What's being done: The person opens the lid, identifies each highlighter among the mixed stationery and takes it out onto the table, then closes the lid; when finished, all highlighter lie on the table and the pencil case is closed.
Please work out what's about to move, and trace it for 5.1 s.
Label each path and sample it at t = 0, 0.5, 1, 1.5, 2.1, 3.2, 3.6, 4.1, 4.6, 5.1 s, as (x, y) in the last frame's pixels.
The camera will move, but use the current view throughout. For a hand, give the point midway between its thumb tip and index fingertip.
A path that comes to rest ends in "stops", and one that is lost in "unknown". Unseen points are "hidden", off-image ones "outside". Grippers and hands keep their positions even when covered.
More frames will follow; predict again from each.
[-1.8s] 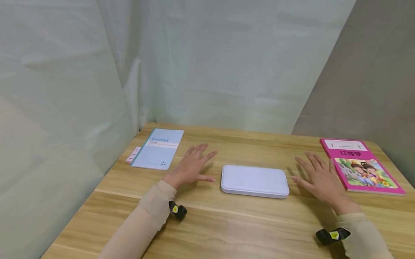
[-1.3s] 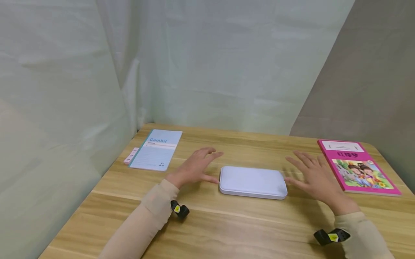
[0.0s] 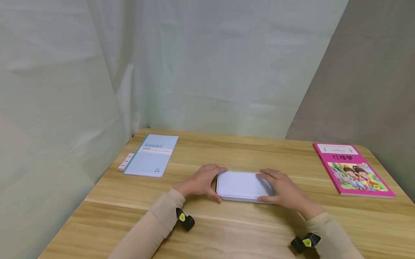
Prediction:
right hand: (251, 188) (249, 187) (249, 187) (248, 187) (248, 187) (249, 184) (250, 180) (250, 177) (251, 171) (252, 160)

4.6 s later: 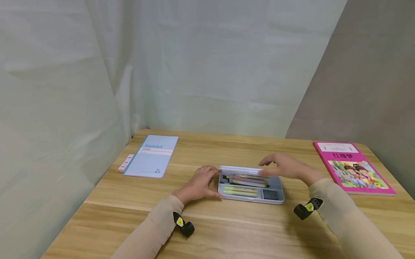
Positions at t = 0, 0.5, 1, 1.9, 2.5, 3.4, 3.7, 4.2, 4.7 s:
right hand: (252, 170) (253, 160) (253, 155) (253, 150) (251, 153) (248, 159) stops

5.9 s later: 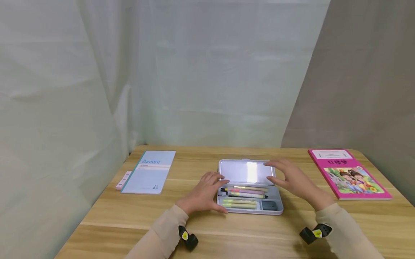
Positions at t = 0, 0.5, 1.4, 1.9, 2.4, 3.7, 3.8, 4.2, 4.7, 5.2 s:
pink highlighter: (247, 191) (247, 191) (247, 191) (247, 191) (247, 190) (270, 180) (273, 180) (283, 181) (293, 184) (297, 188)
right hand: (259, 172) (260, 185) (253, 195) (253, 195) (254, 194) (279, 182) (282, 182) (292, 183) (301, 186) (308, 191)

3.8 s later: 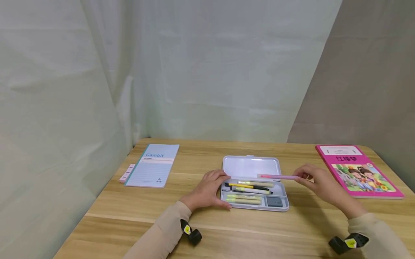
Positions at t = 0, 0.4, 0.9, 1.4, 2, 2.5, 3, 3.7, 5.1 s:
pink highlighter: (279, 177) (290, 178) (300, 182) (304, 185) (306, 188) (306, 189) (306, 190) (313, 193) (313, 193)
right hand: (288, 179) (299, 180) (308, 184) (315, 189) (316, 190) (316, 193) (316, 192) (309, 177) (262, 188)

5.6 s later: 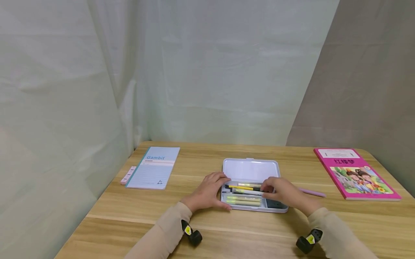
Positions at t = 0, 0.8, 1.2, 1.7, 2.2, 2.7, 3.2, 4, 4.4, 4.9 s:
white highlighter with yellow tip: (250, 192) (250, 193) (250, 193) (250, 191) (256, 185) (267, 182) (278, 182) (294, 189) (301, 194) (305, 197)
right hand: (255, 195) (254, 196) (254, 196) (254, 195) (262, 189) (272, 186) (283, 188) (301, 195) (308, 201) (312, 204)

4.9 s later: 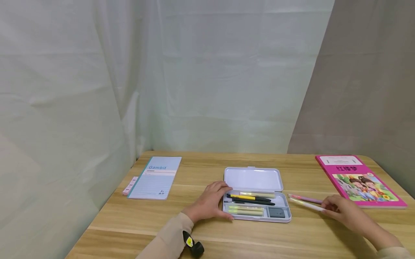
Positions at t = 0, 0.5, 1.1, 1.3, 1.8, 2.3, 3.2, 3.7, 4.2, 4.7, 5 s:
right hand: (316, 212) (316, 213) (316, 214) (317, 215) (317, 214) (317, 206) (292, 192) (279, 195) (268, 199) stops

